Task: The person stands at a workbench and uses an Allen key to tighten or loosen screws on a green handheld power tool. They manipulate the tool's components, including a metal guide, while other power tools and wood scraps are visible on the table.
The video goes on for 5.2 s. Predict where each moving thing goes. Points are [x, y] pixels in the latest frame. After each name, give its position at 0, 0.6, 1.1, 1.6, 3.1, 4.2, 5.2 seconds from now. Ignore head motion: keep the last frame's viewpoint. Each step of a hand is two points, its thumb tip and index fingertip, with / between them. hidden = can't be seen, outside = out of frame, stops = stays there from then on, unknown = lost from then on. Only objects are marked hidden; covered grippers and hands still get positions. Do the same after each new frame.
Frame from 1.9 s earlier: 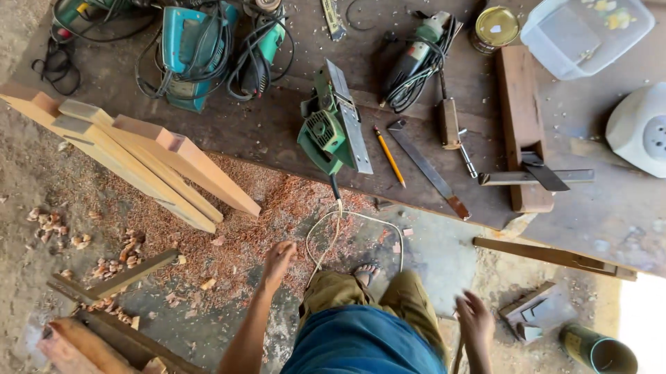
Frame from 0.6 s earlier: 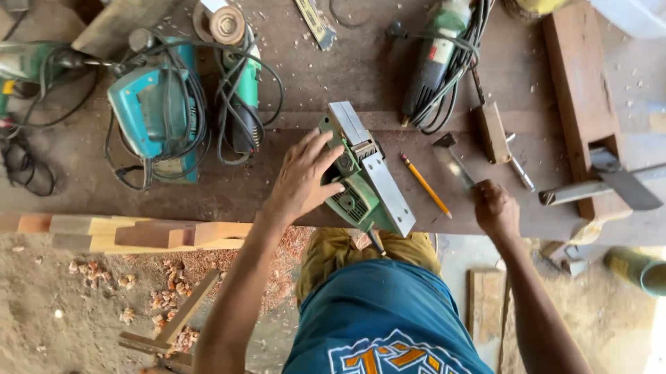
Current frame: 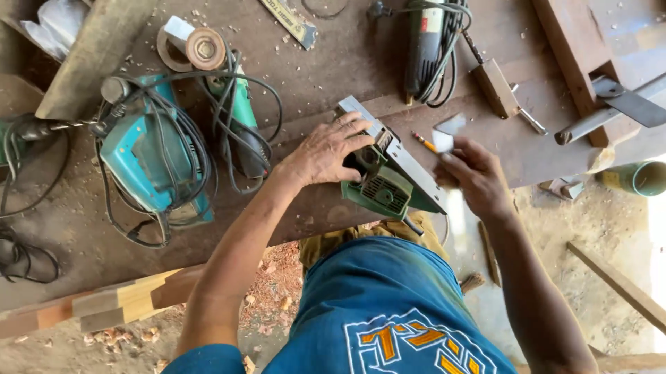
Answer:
flat metal straightedge with bent end: [473, 171] [477, 166] [448, 162] [444, 161] [444, 148] [445, 151] [441, 147]
left hand: [358, 181]/[371, 138] [361, 176]/[373, 148] [358, 177]/[372, 150] [359, 178]/[372, 151] [362, 178]/[373, 148] [362, 179]/[370, 147] [363, 179]/[369, 152]
right hand: [454, 159]/[449, 153] [426, 144]/[428, 140] [397, 147]/[398, 143] [398, 146]/[392, 141] [392, 131]/[392, 131] [400, 130]/[403, 127] [389, 135]/[387, 128]

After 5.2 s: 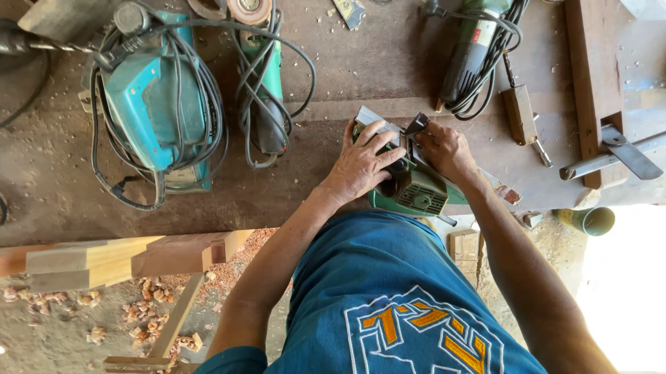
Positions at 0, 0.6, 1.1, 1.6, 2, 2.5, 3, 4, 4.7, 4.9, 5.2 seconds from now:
green electric hand planer: [406, 171] [407, 174] [406, 176] [408, 176] [407, 174] [406, 174] [410, 176] [421, 160] [417, 167] [416, 166] [428, 167]
flat metal straightedge with bent end: [464, 162] [464, 166] [464, 168] [467, 168] [469, 170] [472, 182] [477, 172] [518, 170] [516, 170] stops
small chrome socket wrench: [541, 149] [541, 149] [541, 149] [541, 149] [541, 149] [541, 149] [541, 149] [541, 149] [541, 149] [541, 149] [553, 121]
left hand: [387, 178]/[403, 152] [387, 180]/[401, 153] [386, 179]/[403, 154] [387, 180]/[403, 153] [386, 180]/[403, 153] [385, 178]/[402, 151] [387, 179]/[403, 153] [406, 146]/[364, 125] [399, 148]/[361, 129] [403, 149]/[357, 128] [416, 153]/[365, 129]
right hand: [420, 140]/[419, 132] [419, 142]/[418, 137] [420, 140]/[420, 137] [422, 142]/[419, 136] [426, 142]/[427, 139] [424, 152]/[425, 151] [440, 149]/[442, 147] [491, 171]/[498, 163] [514, 161]/[517, 154] [542, 147]/[548, 138] [545, 137]/[550, 136]

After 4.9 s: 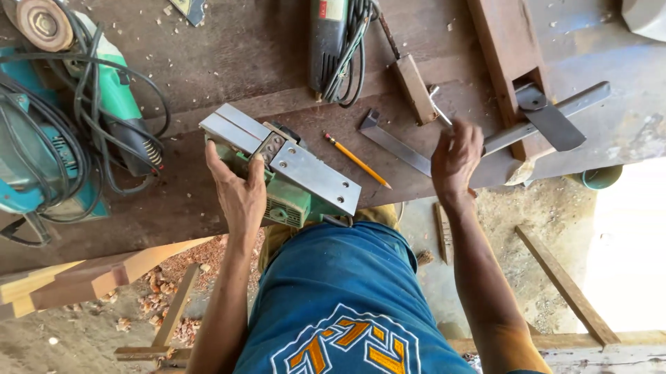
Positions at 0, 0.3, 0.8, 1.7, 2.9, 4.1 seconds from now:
small chrome socket wrench: [441, 114] [457, 99] [305, 140] [293, 148] stops
left hand: [258, 156]/[204, 140] [271, 159]/[215, 140] [271, 162]/[217, 143] [271, 167]/[217, 146] [271, 169]/[216, 149] [268, 170]/[216, 152]
right hand: [441, 131]/[445, 122] [453, 118]/[457, 116] [318, 145]/[309, 136] [297, 153]/[288, 144] stops

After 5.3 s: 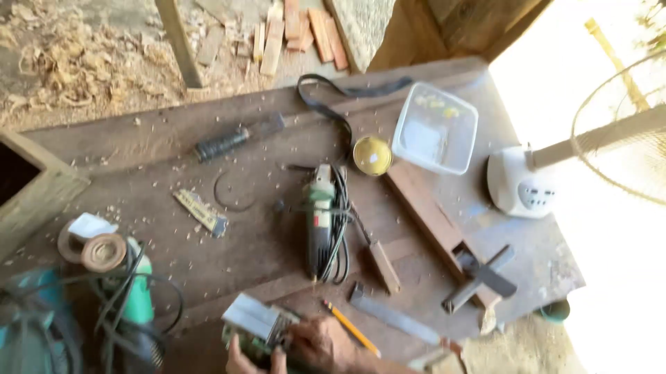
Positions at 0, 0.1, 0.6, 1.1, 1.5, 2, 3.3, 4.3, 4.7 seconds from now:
green electric hand planer: [276, 335] [289, 325] [291, 322] [297, 326] [294, 324] [293, 325] [306, 324] [279, 336] [274, 344]
flat metal straightedge with bent end: [401, 321] [401, 321] [401, 321] [401, 321] [401, 321] [401, 321] [405, 303] [330, 350] [312, 360]
small chrome socket wrench: [293, 330] [297, 312] [306, 291] [301, 293] [300, 291] [300, 292] [388, 281] [364, 256] [364, 256]
left hand: [279, 339]/[234, 330] [286, 332]/[240, 318] [278, 319]/[234, 307] [282, 316]/[233, 307] [281, 315]/[231, 308] [282, 316]/[234, 309] [282, 328]/[237, 309] [257, 344]/[270, 317] [256, 344]/[269, 317]
right hand: [293, 337]/[289, 327] [298, 326]/[295, 318] [316, 296]/[308, 292] [306, 296]/[300, 286] [303, 295]/[296, 287] [299, 293]/[294, 292] [391, 297]/[391, 293] [305, 315]/[301, 307] [294, 320]/[289, 309]

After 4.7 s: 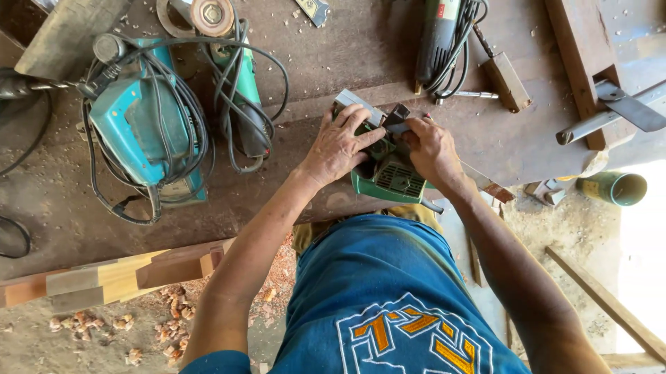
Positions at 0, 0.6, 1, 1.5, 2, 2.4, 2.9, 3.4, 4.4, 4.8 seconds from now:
flat metal straightedge with bent end: [450, 158] [440, 163] [430, 161] [428, 159] [425, 163] [429, 159] [436, 155] [442, 151] stops

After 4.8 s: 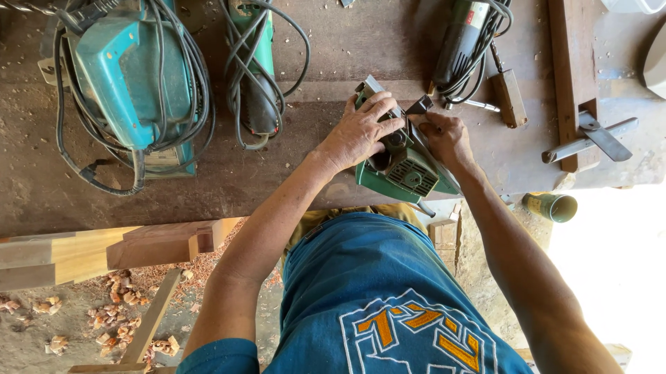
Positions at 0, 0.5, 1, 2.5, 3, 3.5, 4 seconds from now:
right hand: [422, 126]/[417, 116] [419, 124]/[418, 115] [418, 125]/[421, 113] [421, 130]/[422, 118] [425, 138]/[424, 127] stops

